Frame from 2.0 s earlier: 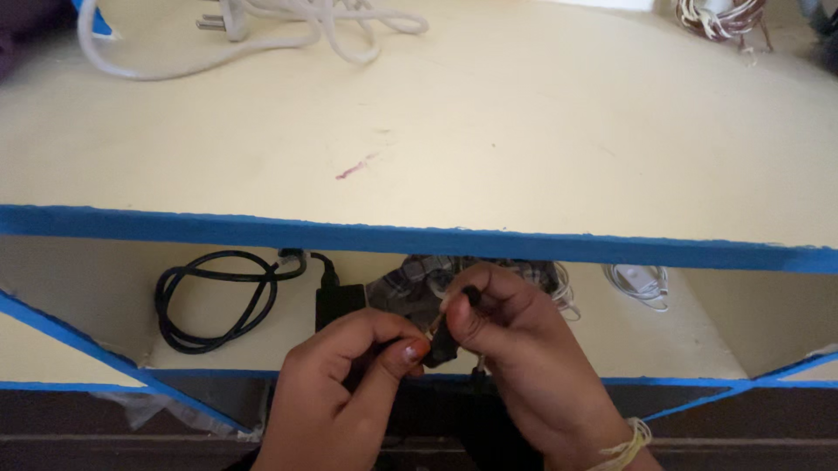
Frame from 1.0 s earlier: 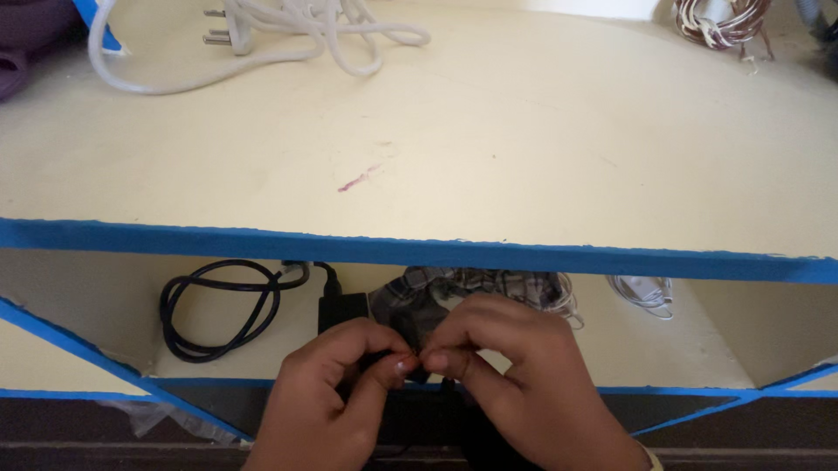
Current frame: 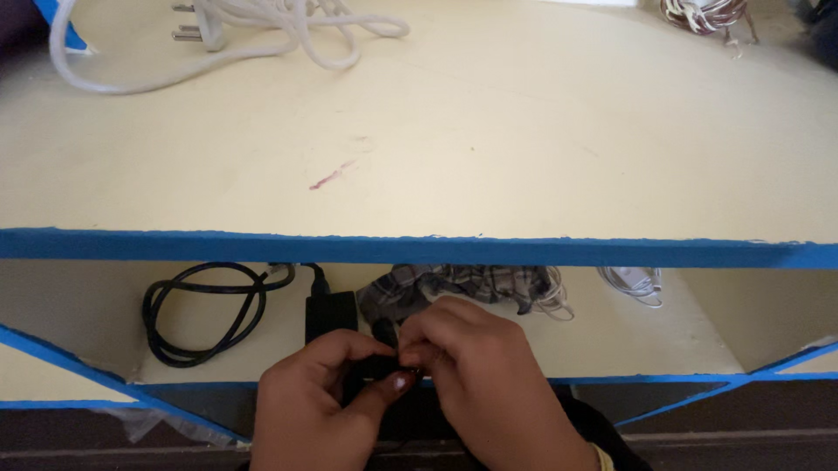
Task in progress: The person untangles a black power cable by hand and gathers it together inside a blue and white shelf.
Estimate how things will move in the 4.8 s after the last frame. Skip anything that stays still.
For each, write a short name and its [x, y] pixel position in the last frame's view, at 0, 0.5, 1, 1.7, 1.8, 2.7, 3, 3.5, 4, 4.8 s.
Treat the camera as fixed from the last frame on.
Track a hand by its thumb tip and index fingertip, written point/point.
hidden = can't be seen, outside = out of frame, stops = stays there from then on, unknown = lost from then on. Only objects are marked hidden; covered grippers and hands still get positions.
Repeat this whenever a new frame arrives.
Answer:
black power adapter cable with strap: [388, 366] [386, 372] [378, 357] [388, 344] [390, 333] [415, 314] [397, 324] [394, 350] [368, 357] [383, 400]
left hand: [401, 380]/[395, 363] [400, 388]/[392, 365] [386, 370]/[387, 346] [396, 362]/[397, 341] [405, 347]/[402, 328] [416, 340]/[404, 321] [423, 345]/[407, 343] [394, 360]/[397, 350] [398, 378]/[387, 369] [381, 394]/[390, 406]
right hand: [420, 352]/[414, 346] [424, 357]/[413, 347] [393, 380]/[383, 339] [419, 341]/[417, 330] [419, 327]/[419, 315] [432, 305]/[431, 308] [433, 321]/[429, 304] [425, 335]/[419, 335] [405, 354]/[412, 339] [421, 358]/[412, 402]

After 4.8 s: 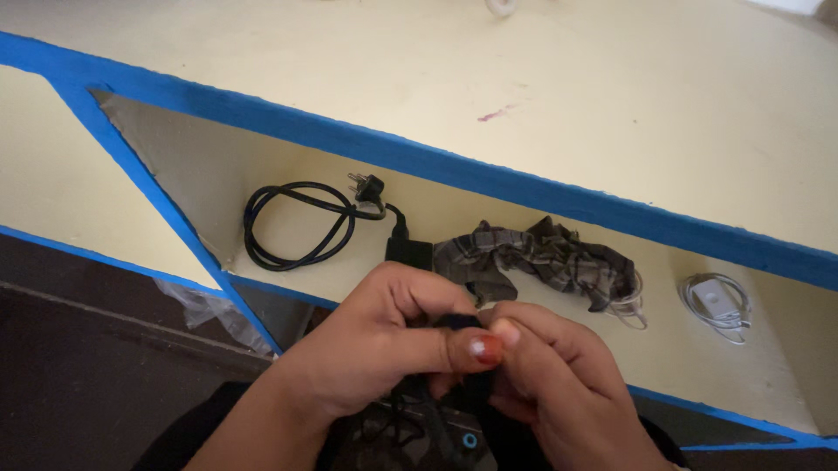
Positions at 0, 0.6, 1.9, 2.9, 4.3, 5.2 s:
black power adapter cable with strap: [469, 353] [470, 364] [489, 342] [489, 327] [491, 319] [507, 308]
left hand: [487, 343]/[485, 359] [494, 408]/[485, 398] [531, 411]/[498, 363] [482, 343]/[480, 304] [485, 334]/[511, 300] [477, 316]/[472, 305]
right hand: [504, 325]/[485, 364] [514, 344]/[536, 400] [515, 340]/[513, 334] [517, 346]/[518, 324] [522, 340]/[531, 297] [534, 316]/[531, 284]

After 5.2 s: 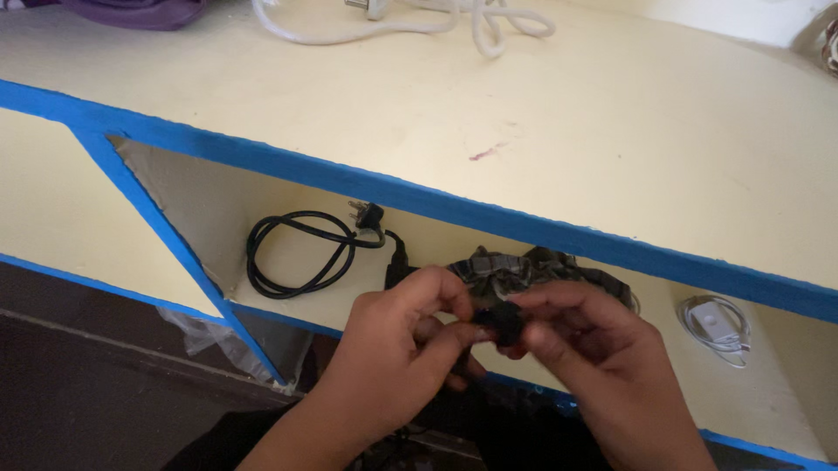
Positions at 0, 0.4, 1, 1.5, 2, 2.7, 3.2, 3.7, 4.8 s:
black power adapter cable with strap: [500, 323] [505, 341] [516, 340] [497, 346] [501, 354] [477, 332] [474, 344] [488, 326] [482, 331]
left hand: [470, 332]/[466, 321] [470, 334]/[483, 327] [479, 340]/[496, 332] [467, 333]/[472, 322] [475, 340]/[482, 325] [463, 316]/[470, 297] [456, 316]/[461, 298] [472, 332]/[474, 339] [466, 320]/[477, 329]
right hand: [527, 330]/[524, 299] [528, 336]/[516, 309] [536, 328]/[541, 304] [521, 343]/[518, 322] [529, 356]/[524, 330] [499, 360]/[492, 334] [493, 377]/[478, 361] [512, 342]/[507, 336] [505, 337]/[517, 323]

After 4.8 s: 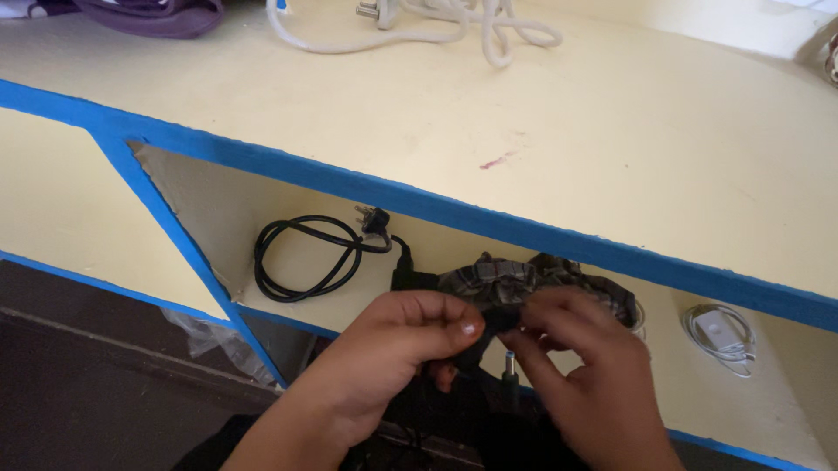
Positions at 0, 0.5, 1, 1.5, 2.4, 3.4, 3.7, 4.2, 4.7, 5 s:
black power adapter cable with strap: [488, 335] [514, 350] [499, 328] [505, 321] [484, 356] [470, 333] [482, 353] [449, 334] [482, 325] [476, 313]
left hand: [473, 324]/[483, 333] [503, 348]/[509, 347] [484, 329]/[495, 320] [494, 332]/[480, 329] [481, 344]/[489, 329] [455, 322]/[451, 304] [473, 314]/[485, 331] [450, 305]/[443, 295] [476, 313]/[464, 280] [487, 330]/[481, 293]
right hand: [511, 342]/[522, 328] [534, 324]/[510, 301] [519, 355]/[510, 297] [526, 338]/[521, 312] [507, 364]/[499, 342] [491, 329]/[478, 304] [495, 340]/[499, 315] [469, 343]/[481, 308] [505, 308]/[499, 319] [514, 299]/[500, 303]

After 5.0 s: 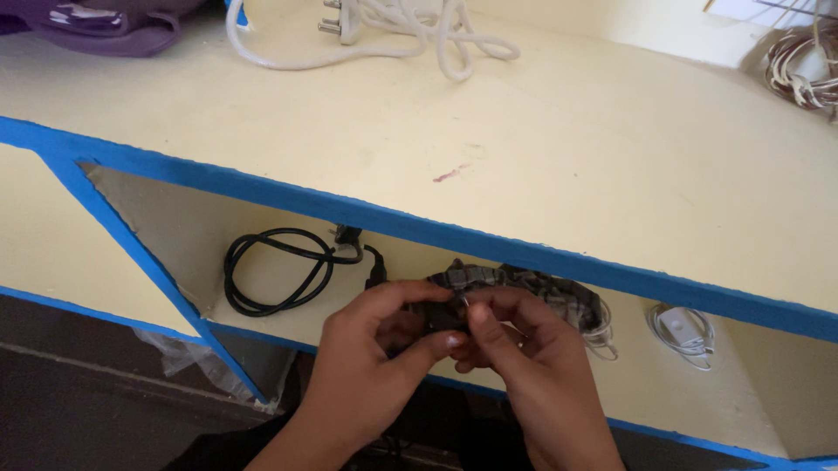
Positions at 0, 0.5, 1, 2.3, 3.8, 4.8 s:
black power adapter cable with strap: [445, 318] [432, 319] [473, 347] [458, 351] [477, 331] [459, 354]
left hand: [454, 334]/[448, 298] [435, 326]/[434, 293] [483, 358]/[459, 380] [443, 357]/[440, 363] [463, 373]/[464, 349] [435, 385]/[422, 377]
right hand: [482, 303]/[470, 306] [447, 333]/[448, 306] [486, 317]/[481, 298] [496, 325]/[492, 333] [496, 336]/[521, 384] [489, 330]/[517, 380]

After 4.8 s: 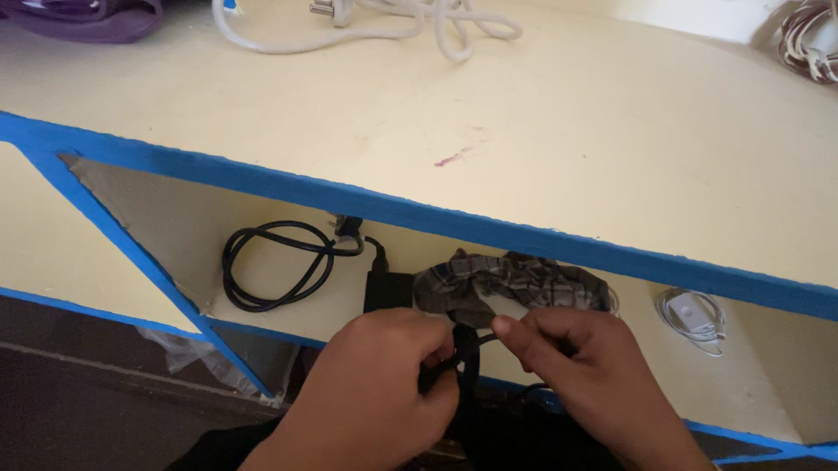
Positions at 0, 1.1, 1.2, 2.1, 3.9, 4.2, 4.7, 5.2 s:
black power adapter cable with strap: [467, 348] [483, 345] [476, 324] [492, 350] [456, 284] [397, 289] [385, 284] [408, 300]
left hand: [444, 381]/[431, 372] [475, 367]/[471, 401] [455, 355]/[446, 380] [466, 370]/[471, 407] [434, 303]/[452, 315] [369, 330]/[357, 354] [364, 318]/[349, 340] [393, 300]/[404, 301]
right hand: [498, 324]/[528, 373] [550, 306]/[556, 295] [544, 308]/[550, 298] [531, 316]/[533, 304] outside [604, 276]/[602, 263] [532, 296]/[529, 258] [452, 413]/[445, 407]

